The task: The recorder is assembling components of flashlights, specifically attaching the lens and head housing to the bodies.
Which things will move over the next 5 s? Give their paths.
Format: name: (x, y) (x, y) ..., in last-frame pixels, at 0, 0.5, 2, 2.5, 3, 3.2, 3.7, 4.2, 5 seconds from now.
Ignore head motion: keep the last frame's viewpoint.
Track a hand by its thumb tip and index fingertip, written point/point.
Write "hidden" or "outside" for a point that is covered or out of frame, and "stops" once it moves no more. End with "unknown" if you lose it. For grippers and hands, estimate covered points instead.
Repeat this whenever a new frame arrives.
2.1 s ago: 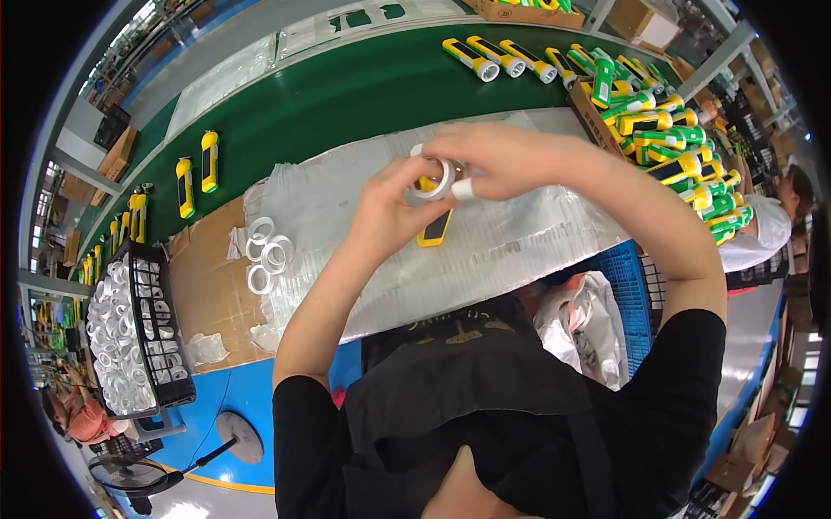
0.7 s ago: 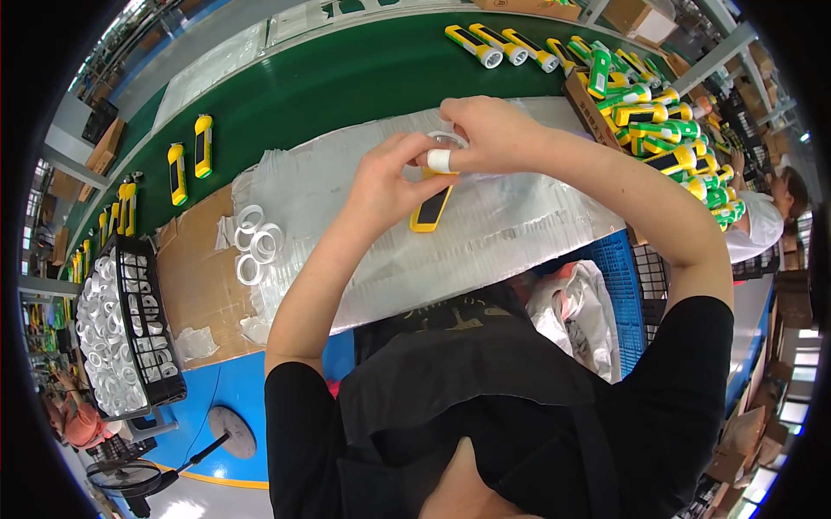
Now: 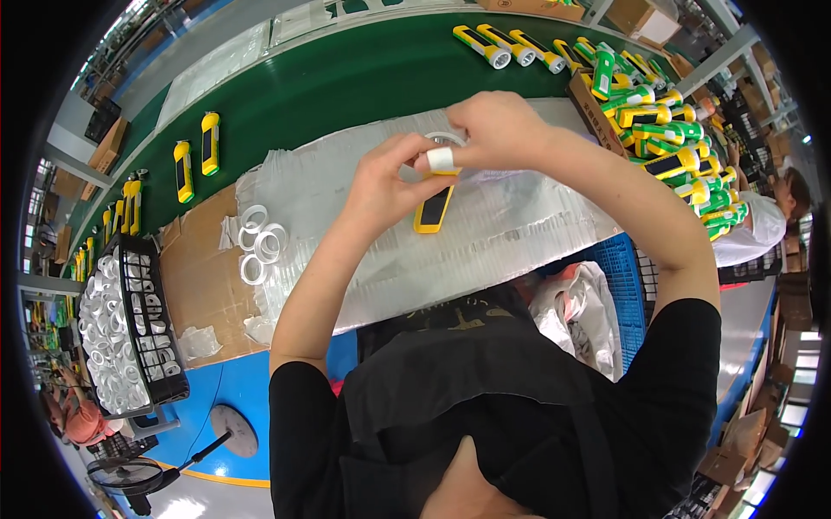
yellow and green flashlight: (436, 200) (432, 234) (486, 41) stops
yellow and green flashlight: (209, 143) (209, 143) (473, 289) (505, 263) (550, 245) (549, 243) (426, 293) (421, 284) (385, 229)
white plastic head ring: (444, 147) (464, 178) (502, 54) stops
clear round lens: hidden hidden hidden hidden (457, 180) (434, 205) (294, 370) (412, 262) (405, 196)
left hand: (448, 181)/(439, 155) (448, 238)/(457, 190) (434, 223)/(450, 223) (507, 258)/(508, 211) (468, 196)/(460, 156) (458, 211)/(448, 165) (316, 450)/(236, 320) (417, 292)/(398, 237) (353, 230)/(315, 196)
right hand: (439, 160)/(468, 133) (450, 158)/(428, 144) (447, 302)/(431, 258) (479, 249)/(466, 225) (551, 240)/(525, 221) (551, 242)/(524, 220) (501, 254)/(471, 222) (418, 287)/(398, 240) (408, 206)/(387, 182)

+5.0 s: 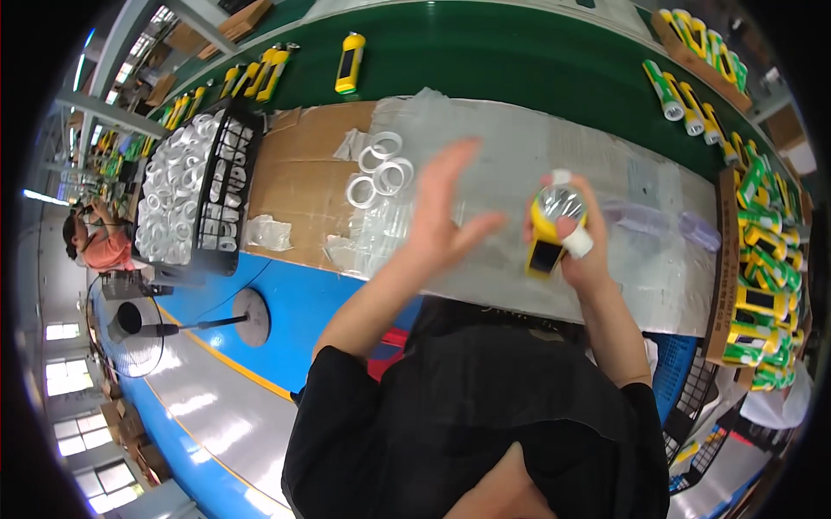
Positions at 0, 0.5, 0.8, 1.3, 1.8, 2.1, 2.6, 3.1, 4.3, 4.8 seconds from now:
yellow and green flashlight: (551, 236) (554, 211) (563, 213) (576, 218) (573, 216) (575, 217) (574, 217) (567, 207) (678, 96) (678, 96)
yellow and green flashlight: (349, 62) (349, 62) (349, 62) (349, 62) (349, 62) (349, 62) (349, 62) (349, 62) (566, 205) (571, 284)
white plastic head ring: (361, 191) (382, 181) (561, 181) (603, 187) (600, 179) (610, 185) (610, 183) (622, 193) (689, 117) (689, 117)
clear round lens: (561, 205) (559, 189) (570, 187) (591, 184) (589, 177) (595, 180) (597, 178) hidden (689, 117) (689, 117)
left hand: (493, 207)/(475, 157) (405, 204)/(386, 193) (551, 223)/(552, 188) (575, 225)/(591, 191) (589, 213)/(594, 184) (592, 213)/(595, 180) (593, 211)/(600, 180) (574, 235)/(586, 199) (542, 203)/(547, 160) (581, 232)/(594, 238)
right hand: (564, 218)/(546, 181) (547, 199)/(554, 163) (546, 209)/(556, 159) (590, 213)/(602, 165) (599, 197)/(614, 177) (582, 204)/(612, 169) (590, 189)/(609, 162) (603, 190)/(585, 166) (572, 161)/(569, 152) (550, 274)/(563, 239)

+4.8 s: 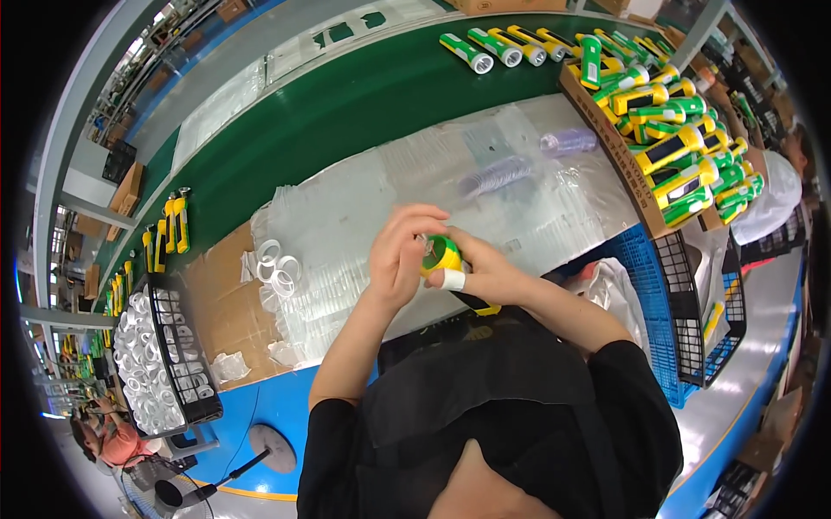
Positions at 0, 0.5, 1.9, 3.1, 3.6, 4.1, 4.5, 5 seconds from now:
yellow and green flashlight: (458, 274) (505, 261) (342, 237) (369, 236) (384, 230) (388, 236) (373, 257) (371, 136)
white plastic head ring: (269, 252) (269, 252) (270, 258) (396, 187) (404, 178) (405, 183) (413, 181) (429, 101)
clear round lens: hidden (460, 188) (394, 197) (412, 182) (415, 175) (419, 177) hidden hidden
left hand: (415, 235)/(444, 227) (475, 197)/(456, 164) (288, 247)/(267, 227) (419, 220)/(405, 189) (422, 210)/(408, 184) (425, 206)/(415, 181) (413, 248)/(415, 201) (330, 167)/(310, 149)
right hand: (427, 279)/(428, 244) (488, 228)/(475, 214) (374, 208)/(369, 183) (424, 200)/(404, 167) (433, 181)/(435, 154) (414, 196)/(422, 173) (424, 182)/(406, 167) (428, 94)/(424, 92)

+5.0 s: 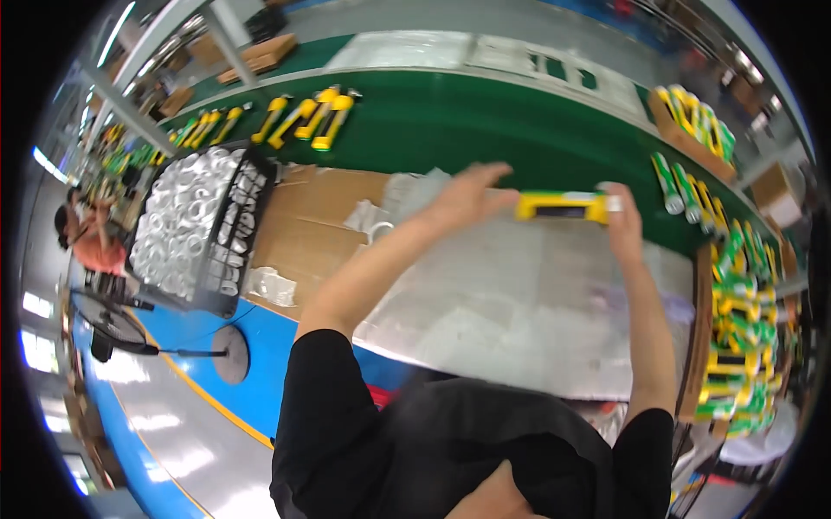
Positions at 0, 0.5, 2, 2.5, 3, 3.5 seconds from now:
yellow and green flashlight: (567, 206) (636, 184) (679, 206) stops
yellow and green flashlight: (332, 121) (355, 113) (616, 391) (586, 385) (567, 324) (575, 317)
white plastic head ring: (613, 205) hidden (681, 224) stops
white plastic head ring: (395, 266) (395, 266) (395, 266) (395, 266) (462, 264) (549, 262)
clear round lens: hidden hidden (580, 286) (564, 338) (563, 271) (550, 266)
left hand: (505, 196)/(496, 164) (364, 133)/(347, 112) (579, 301)/(592, 268) (555, 342)/(579, 321) (437, 267)/(440, 224) (534, 285)/(533, 264)
right hand: (613, 197)/(608, 189) (631, 177)/(639, 171) (603, 344)/(597, 322) (555, 344)/(549, 311) (558, 277)/(548, 248) (536, 278)/(548, 244)

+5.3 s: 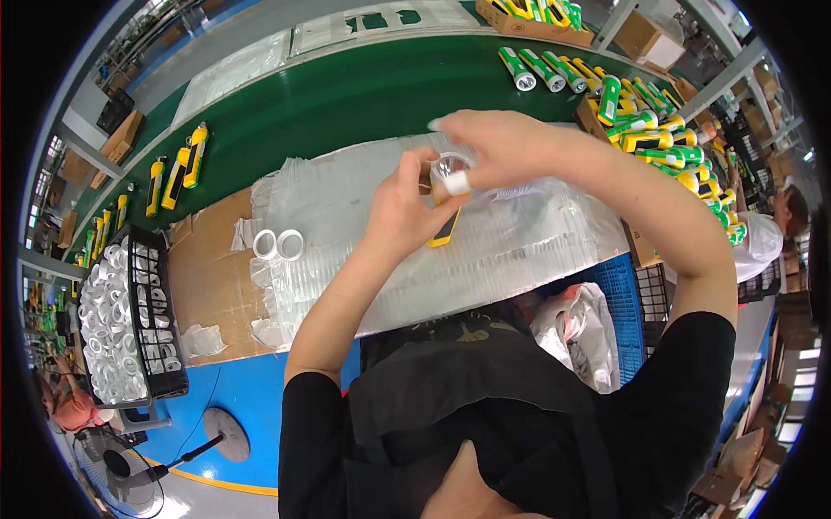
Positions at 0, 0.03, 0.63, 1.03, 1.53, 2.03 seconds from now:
left hand: (465, 199)/(435, 160) (465, 199)/(436, 160) (457, 203)/(456, 175) stops
right hand: (455, 182)/(469, 152) (455, 185)/(465, 154) (458, 194)/(460, 167) (452, 187)/(470, 152) stops

